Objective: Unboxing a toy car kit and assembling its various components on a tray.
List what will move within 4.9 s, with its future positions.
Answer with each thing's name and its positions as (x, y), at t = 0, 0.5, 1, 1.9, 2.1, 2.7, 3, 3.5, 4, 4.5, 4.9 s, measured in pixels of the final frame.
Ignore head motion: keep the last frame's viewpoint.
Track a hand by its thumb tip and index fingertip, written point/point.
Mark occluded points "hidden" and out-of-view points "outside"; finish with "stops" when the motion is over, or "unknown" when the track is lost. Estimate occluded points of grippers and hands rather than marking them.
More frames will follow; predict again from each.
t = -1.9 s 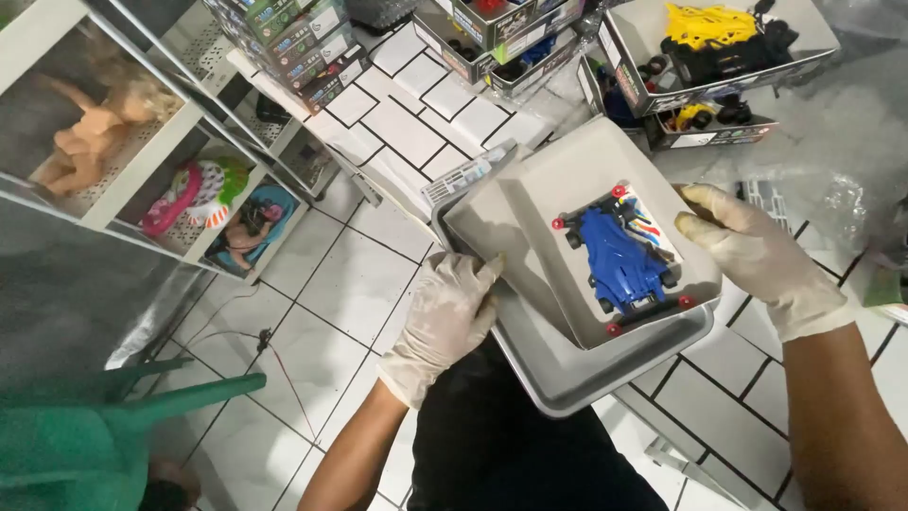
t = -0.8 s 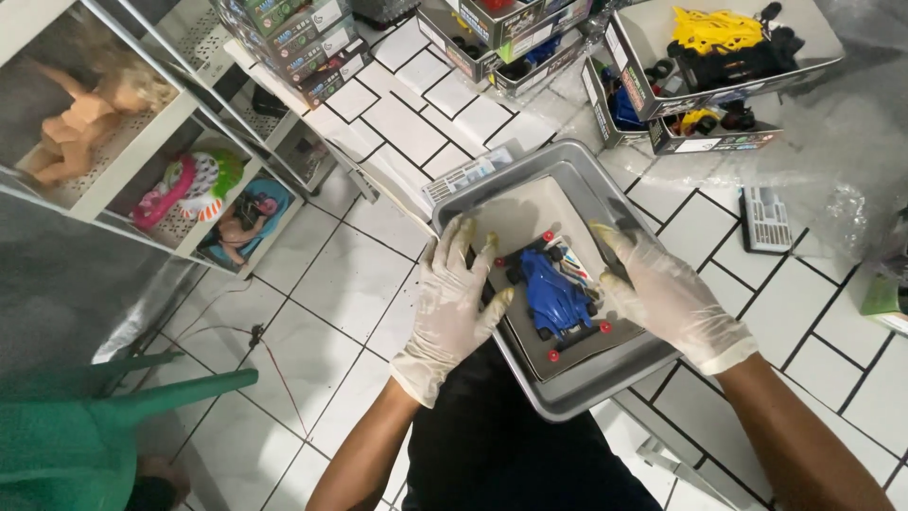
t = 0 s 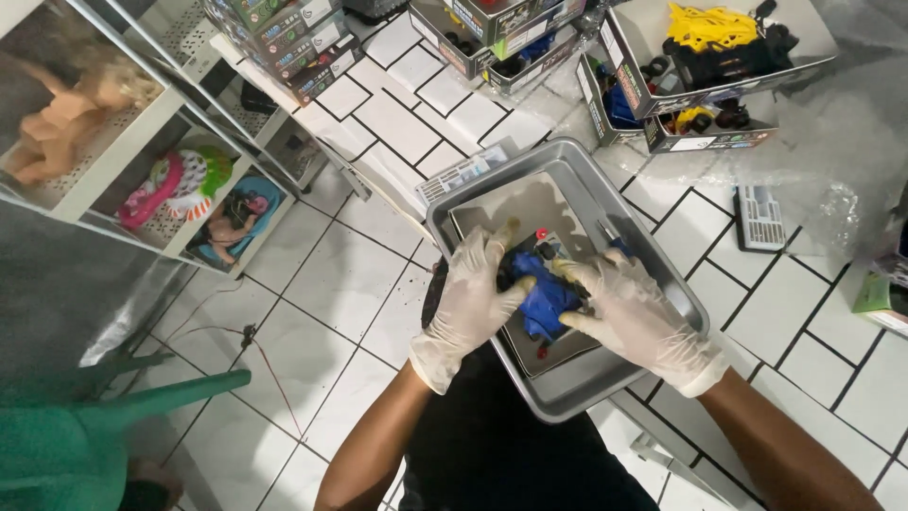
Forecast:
black toy car chassis: (541, 295) (527, 280) (541, 280) (518, 280) (506, 274) (515, 276) (533, 282) (538, 314) (534, 317) (461, 284) (460, 264)
blue toy car body shell: (542, 295) (532, 277) (547, 280) (523, 280) (515, 275) (527, 301) (533, 314) (543, 335) (540, 338) (476, 286) (468, 262)
left hand: (534, 286)/(516, 220) (544, 284)/(532, 248) (559, 281)/(553, 246) (528, 291)/(517, 235) (522, 293)/(493, 224) (537, 296)/(489, 211) (555, 294)/(502, 206) (560, 293)/(533, 221) (553, 285)/(535, 237) (482, 243)/(432, 195) (454, 260)/(454, 244)
right hand: (557, 324)/(565, 278) (552, 244)/(556, 241) (559, 238)/(564, 242) (544, 245)/(549, 232) (557, 263)/(553, 241) (520, 309)/(531, 303) (543, 291)/(554, 288) (568, 257)/(574, 252) (547, 260)/(553, 242) (550, 291)/(548, 282) (536, 278)/(540, 266)

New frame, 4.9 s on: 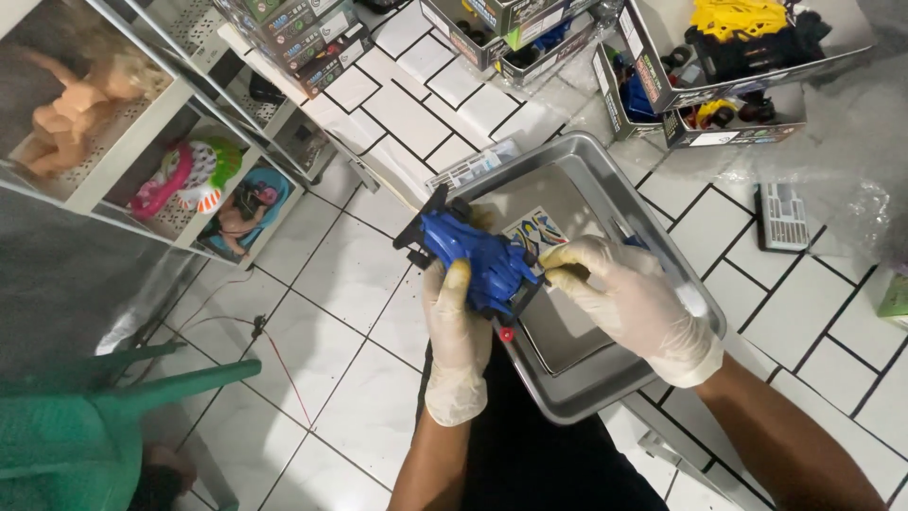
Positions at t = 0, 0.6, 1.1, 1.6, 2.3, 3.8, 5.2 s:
black toy car chassis: (471, 263) (509, 284) (494, 269) (521, 295) (507, 270) (494, 233) (491, 235)
blue toy car body shell: (480, 260) (516, 284) (498, 268) (536, 290) (514, 269) (498, 230) (495, 232)
left hand: (465, 259)/(465, 241) (555, 291)/(553, 263) (526, 277)/(511, 247) (558, 303)/(528, 249) (544, 274)/(533, 245) (523, 217)/(489, 195) (492, 219)/(484, 191)
right hand: (550, 277)/(554, 265) (579, 253)/(575, 249) (556, 258)/(563, 259) (570, 256)/(569, 256) (559, 262)/(555, 241) (554, 277)/(555, 268) (560, 254)/(569, 239)

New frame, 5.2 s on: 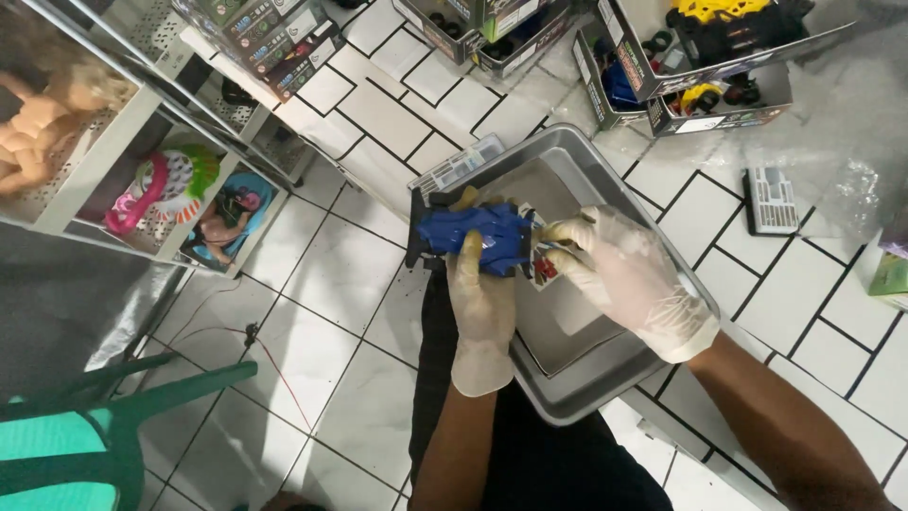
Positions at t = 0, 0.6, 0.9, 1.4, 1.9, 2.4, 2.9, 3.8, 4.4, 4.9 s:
black toy car chassis: (475, 240) (473, 247) (473, 247) (476, 250) (482, 251) (487, 249) (513, 251) (493, 265) (484, 246) (495, 255)
blue toy car body shell: (480, 237) (478, 245) (477, 245) (482, 250) (488, 249) (494, 248) (522, 251) (558, 287) (553, 278) (555, 275)
left hand: (475, 224)/(466, 194) (467, 240)/(468, 205) (461, 240)/(468, 207) (474, 239)/(465, 204) (486, 239)/(477, 214) (488, 233)/(491, 222) (543, 252)/(514, 220) (497, 258)/(524, 239) (485, 249)/(499, 228) (499, 264)/(473, 211)
right hand: (549, 253)/(556, 237) (524, 256)/(534, 240) (528, 256)/(535, 245) (536, 251)/(544, 249) (536, 262)/(543, 256) (542, 273)/(553, 228) (531, 305)/(530, 232) (564, 259)/(564, 227) (527, 295)/(541, 241) (527, 295)/(547, 243)

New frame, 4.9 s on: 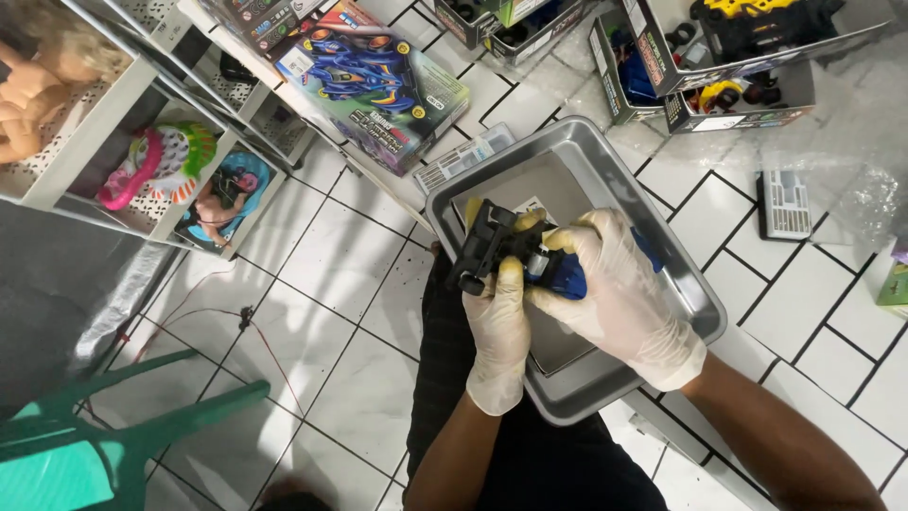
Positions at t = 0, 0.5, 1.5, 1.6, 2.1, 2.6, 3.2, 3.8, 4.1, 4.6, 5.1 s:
black toy car chassis: (504, 251) (509, 258) (471, 243) (471, 243) (503, 248) (516, 253) (509, 249) (520, 255) stops
blue toy car body shell: (563, 274) (571, 275) (562, 272) (565, 274) (561, 300) hidden hidden hidden hidden hidden hidden
left hand: (510, 262)/(483, 206) (535, 256)/(491, 208) (471, 241)/(458, 216) (478, 238)/(464, 211) (511, 247)/(504, 213) (522, 248)/(524, 226) (512, 244)/(508, 221) (523, 247)/(526, 232) (522, 251)/(523, 238) (511, 253)/(512, 248) (515, 250)/(516, 244)
right hand: (533, 294)/(557, 241) (543, 291)/(560, 240) (570, 281)/(569, 266) (563, 271)/(567, 260) (547, 267)/(535, 258) (561, 274)/(563, 270) (557, 304)/(552, 273) (543, 288)/(542, 285) (540, 280)/(536, 276) (535, 280)/(537, 280) (531, 289)/(530, 281)

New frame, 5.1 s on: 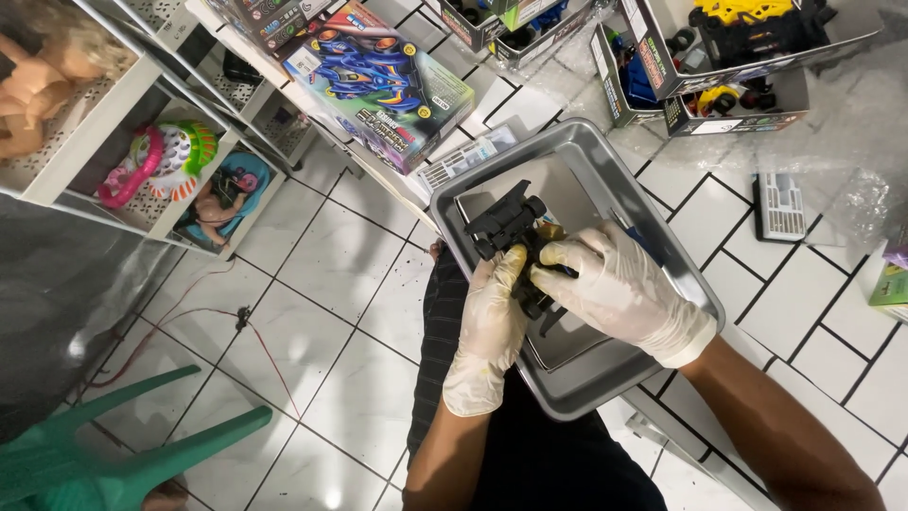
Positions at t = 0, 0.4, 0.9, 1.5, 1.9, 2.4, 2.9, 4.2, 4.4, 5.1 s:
black toy car chassis: (522, 251) (519, 249) (542, 249) (548, 255) (544, 246) (539, 245) (538, 247) (541, 279) (546, 280) (550, 281)
blue toy car body shell: hidden hidden (580, 271) (591, 273) (593, 270) (596, 273) (596, 270) (610, 261) stops
left hand: (519, 246)/(520, 241) (520, 244)/(510, 206) (547, 267)/(510, 200) (542, 267)/(530, 215) (545, 263)/(525, 207) (540, 261)/(516, 206) (549, 258)/(515, 191) (554, 306)/(534, 222) (554, 305)/(533, 217) (553, 308)/(544, 229)
right hand: (535, 283)/(534, 276) (539, 276)/(539, 277) (558, 268)/(564, 258) (559, 275)/(560, 263) (561, 276)/(565, 255) (554, 261)/(556, 254) (558, 262)/(563, 247) (574, 305)/(566, 302) (572, 309)/(562, 298) (575, 310)/(570, 296)

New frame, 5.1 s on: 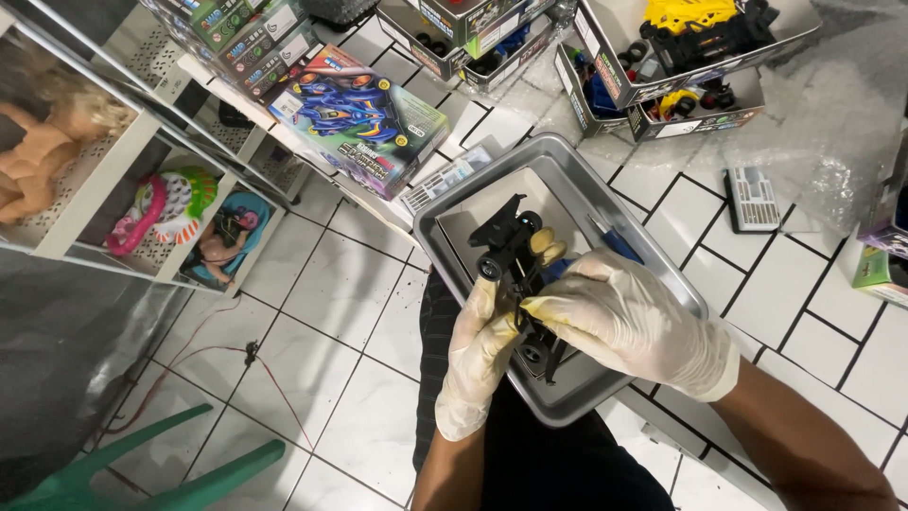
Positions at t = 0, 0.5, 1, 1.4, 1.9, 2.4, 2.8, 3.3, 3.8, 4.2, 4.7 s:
black toy car chassis: (519, 290) (536, 297) (532, 281) (522, 279) (512, 271) (507, 263) (516, 272) (533, 269) (510, 275) (494, 276) (497, 294)
left hand: (527, 315)/(512, 241) (526, 320)/(519, 245) (521, 297)/(520, 236) (526, 293)/(520, 220) (524, 296)/(492, 222) (518, 285)/(483, 211) (514, 283)/(520, 224) (508, 286)/(523, 249) (491, 261)/(489, 212) (474, 259)/(475, 223) (487, 266)/(467, 215)
right hand: (543, 316)/(534, 302) (548, 326)/(537, 291) (548, 309)/(539, 301) (544, 297)/(538, 282) (537, 292)/(545, 283) (559, 276)/(565, 266) (539, 282)/(540, 265) (532, 281)/(533, 267) (578, 255)/(584, 241) (569, 251)/(580, 233) (513, 244)/(508, 240)

